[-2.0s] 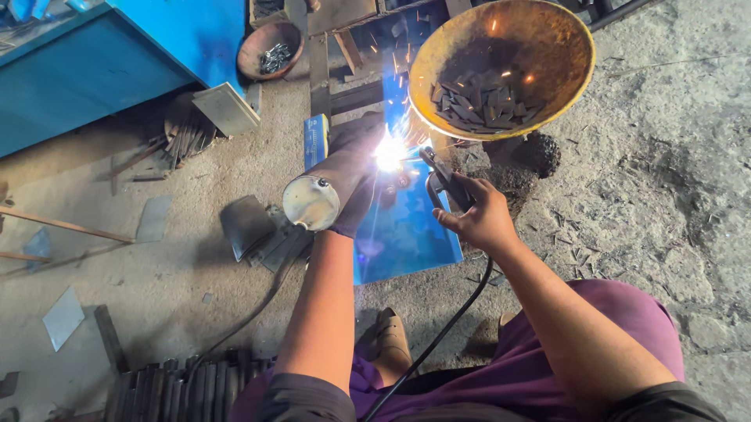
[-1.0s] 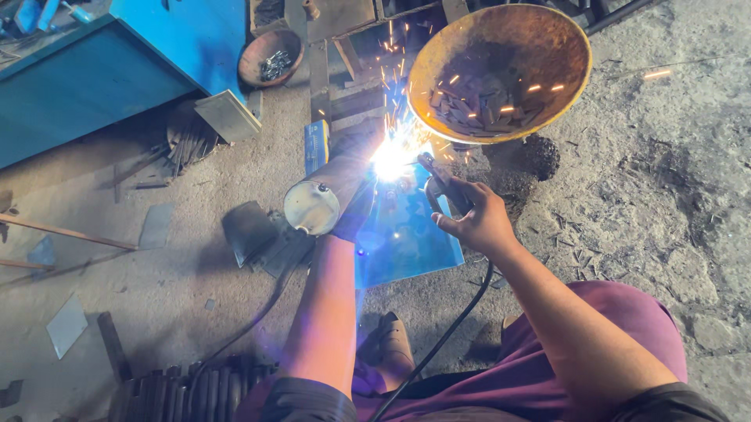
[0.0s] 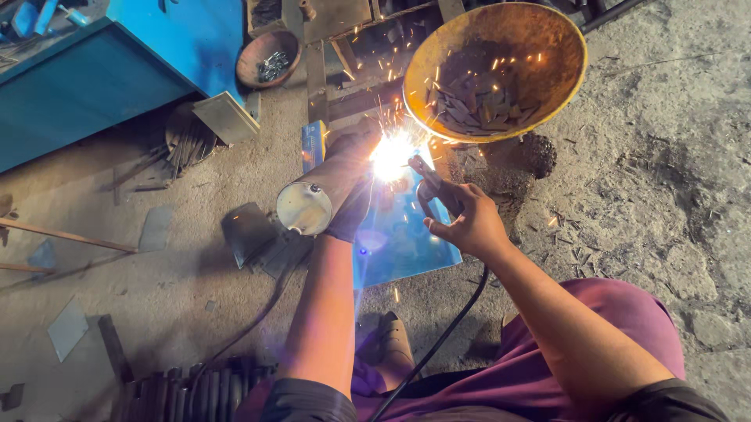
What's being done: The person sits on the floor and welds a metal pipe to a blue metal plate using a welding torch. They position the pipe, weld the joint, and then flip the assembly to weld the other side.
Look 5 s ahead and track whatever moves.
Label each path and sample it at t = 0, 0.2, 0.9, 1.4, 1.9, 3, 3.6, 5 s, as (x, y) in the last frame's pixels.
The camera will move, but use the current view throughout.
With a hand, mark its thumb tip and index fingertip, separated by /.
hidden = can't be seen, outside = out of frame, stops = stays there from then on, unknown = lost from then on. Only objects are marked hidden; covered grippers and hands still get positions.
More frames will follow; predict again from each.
welding electrode holder: (442, 191) (443, 192) (442, 191) (442, 191) (441, 191) (441, 192) (446, 189) (475, 170)
right hand: (426, 223)/(442, 179) (427, 224)/(440, 182) (427, 223)/(443, 181) (426, 223)/(437, 184) (426, 224)/(436, 185) (425, 222)/(443, 182) (431, 216)/(452, 179) (477, 187)/(474, 157)

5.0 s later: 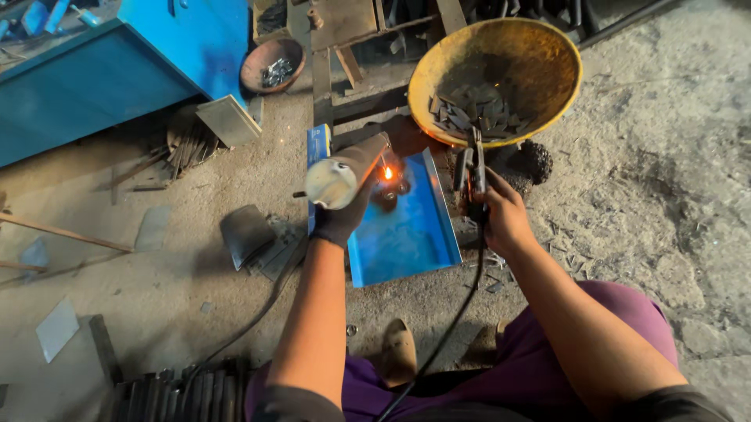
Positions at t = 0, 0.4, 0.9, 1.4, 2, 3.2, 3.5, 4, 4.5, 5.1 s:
welding electrode holder: (475, 178) (439, 236) (365, 241) (359, 237) (356, 234) (388, 219) (379, 227) stops
metal pipe: (350, 168) (350, 171) (322, 171) stops
blue metal plate: (401, 223) (385, 232) (369, 232) stops
left hand: (375, 171)/(368, 156) (365, 261)/(363, 272) (327, 239)/(327, 244) (268, 233)/(268, 233) (254, 237)/(239, 237) stops
right hand: (477, 194)/(474, 166) (448, 261)/(449, 232) (377, 260)/(372, 237) (366, 251)/(363, 233) (363, 252)/(363, 232) (394, 236)/(398, 215) (386, 247)/(391, 223) (384, 249)/(385, 227) (385, 252)/(387, 230) (386, 253)/(389, 232)

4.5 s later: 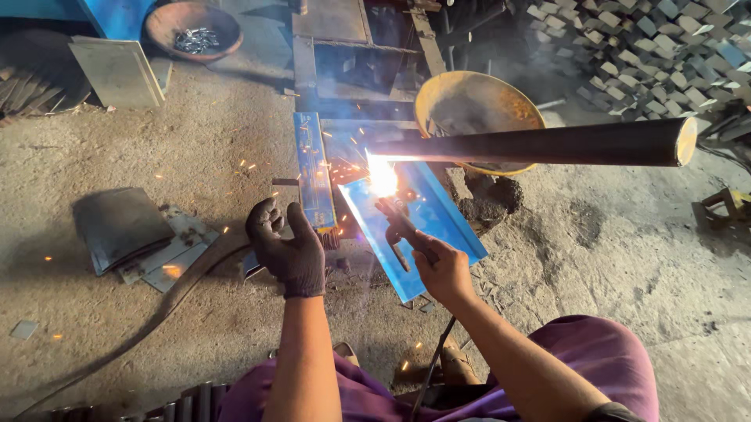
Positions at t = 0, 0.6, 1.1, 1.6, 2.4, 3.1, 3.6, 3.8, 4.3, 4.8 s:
welding electrode holder: (406, 231) (408, 232) (410, 237) (407, 229) (505, 219) (590, 206) (514, 230) (481, 235) (460, 232) (458, 236)
metal pipe: (534, 147) (534, 147) (534, 147) (534, 147) (534, 147) (533, 52) (316, 156) (304, 199) (263, 215) (267, 223)
blue metal plate: (417, 226) (417, 226) (417, 226) (417, 226) (417, 226) (445, 206) (432, 115) (414, 112) (365, 108) (365, 116)
left hand: (292, 204)/(270, 201) (294, 205)/(272, 201) (292, 205)/(268, 200) (289, 206)/(267, 201) (367, 211)/(339, 174) (484, 83)/(481, 68) (285, 132)/(259, 123) (265, 185)/(247, 178) (217, 203)/(206, 206) (220, 216)/(211, 213)
right hand: (415, 252)/(417, 232) (416, 253)/(417, 235) (419, 252)/(418, 236) (426, 244)/(418, 230) (516, 240)/(518, 224) (608, 224)/(580, 221) (506, 269)/(522, 231) (467, 273)/(492, 234) (447, 277)/(477, 234) (437, 269)/(465, 230)

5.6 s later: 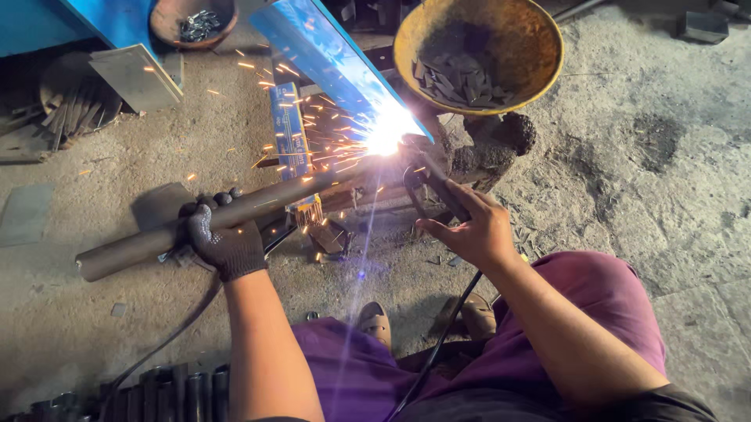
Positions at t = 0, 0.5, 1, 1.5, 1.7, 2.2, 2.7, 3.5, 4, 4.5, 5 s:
welding electrode holder: (438, 182) (438, 182) (438, 181) (438, 180) (437, 178) (440, 179) (441, 178) (440, 177) (441, 177) (453, 176) (456, 177)
metal pipe: (241, 211) (241, 212) (241, 212) (241, 211) (241, 212) (242, 211) (242, 210) (235, 213) (241, 227) (279, 229) (283, 219)
blue metal plate: (338, 68) (334, 69) (334, 72) (332, 72) (333, 72) (335, 73) (335, 71) (342, 72) (375, 75) (419, 71) (412, 66)
left hand: (202, 209)/(200, 207) (201, 212)/(199, 210) (201, 212)/(195, 209) (198, 212)/(198, 210) (197, 212)/(197, 208) (199, 212)/(194, 210) (199, 212)/(200, 208) (198, 209)/(196, 204) (239, 218)/(214, 207) (317, 198)/(296, 195) (323, 182)/(307, 179)
right hand: (423, 228)/(441, 177) (424, 226)/(452, 180) (424, 222)/(452, 178) (424, 221)/(452, 177) (423, 222)/(452, 178) (425, 220)/(452, 177) (425, 216)/(455, 175) (426, 221)/(452, 176) (426, 221)/(450, 174) (433, 214)/(447, 163) (437, 212)/(452, 165)

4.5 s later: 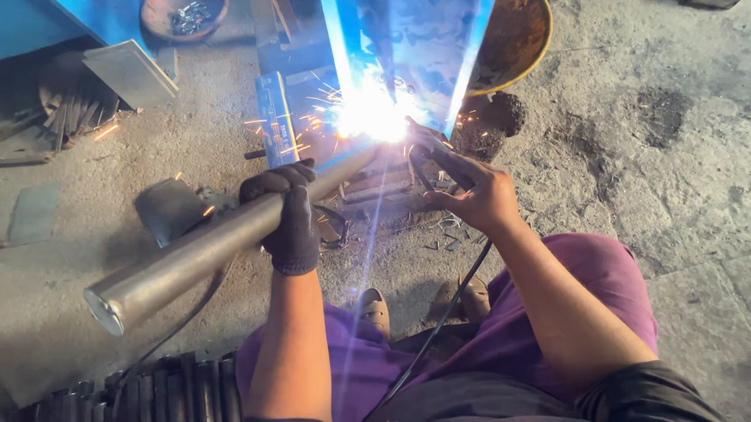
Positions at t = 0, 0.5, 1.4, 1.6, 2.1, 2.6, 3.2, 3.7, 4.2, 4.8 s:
welding electrode holder: (445, 161) (448, 162) (443, 165) (442, 167) (442, 170) (438, 171) (433, 174) stops
metal pipe: (258, 220) (264, 210) (266, 185) (264, 180) (270, 161) (283, 148) (279, 123) (279, 121) (283, 119) (272, 119)
blue metal plate: (405, 53) (402, 47) (383, 37) (373, 40) (367, 36) (367, 35) (358, 37) (346, 39) (337, 40) (321, 47)
left hand: (302, 188)/(281, 186) (311, 172)/(294, 169) (313, 149)/(290, 150) (310, 137)/(285, 145) (315, 127)/(296, 133) (326, 115)/(318, 126) (326, 96)/(320, 106) (323, 93)/(315, 104) (329, 93)/(323, 104) (319, 91)/(316, 105)
right hand: (426, 200)/(438, 147) (430, 198)/(443, 149) (429, 202)/(451, 159) (426, 204)/(450, 160) (426, 203)/(452, 160) (425, 202)/(448, 165) (425, 207)/(443, 175) (421, 211)/(439, 179) stops

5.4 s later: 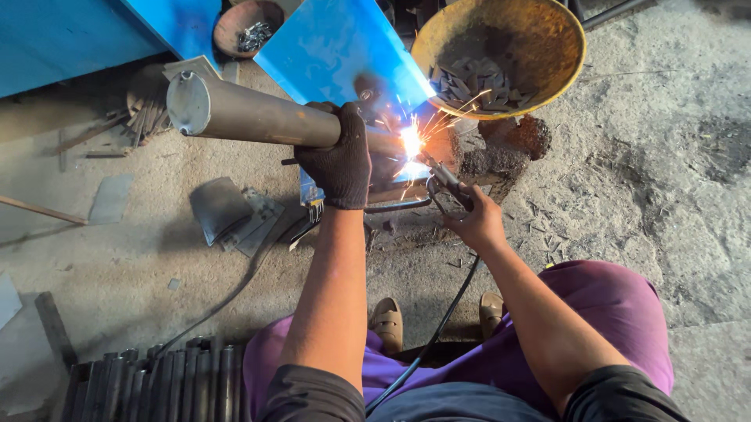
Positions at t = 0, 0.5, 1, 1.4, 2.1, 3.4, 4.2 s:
welding electrode holder: (451, 186) (448, 187) (448, 186) (449, 186) (485, 146) (461, 136) (469, 136)
metal pipe: (299, 125) (299, 129) (298, 131) (298, 133) (288, 141) (460, 268) (461, 275)
blue metal plate: (341, 61) (337, 67) (336, 67) (338, 68) (346, 63) (490, 118) (491, 118)
left hand: (350, 106)/(336, 114) (350, 107)/(336, 116) (352, 108)/(334, 116) (353, 111)/(337, 121) (345, 121)/(325, 124) (478, 283)/(472, 281) (476, 283)/(470, 282)
right hand: (443, 220)/(461, 189) (442, 219)/(460, 190) (442, 220)/(462, 189) (442, 222)/(462, 189) (488, 175)/(497, 155) (464, 173)/(478, 129) (465, 172)/(484, 134)

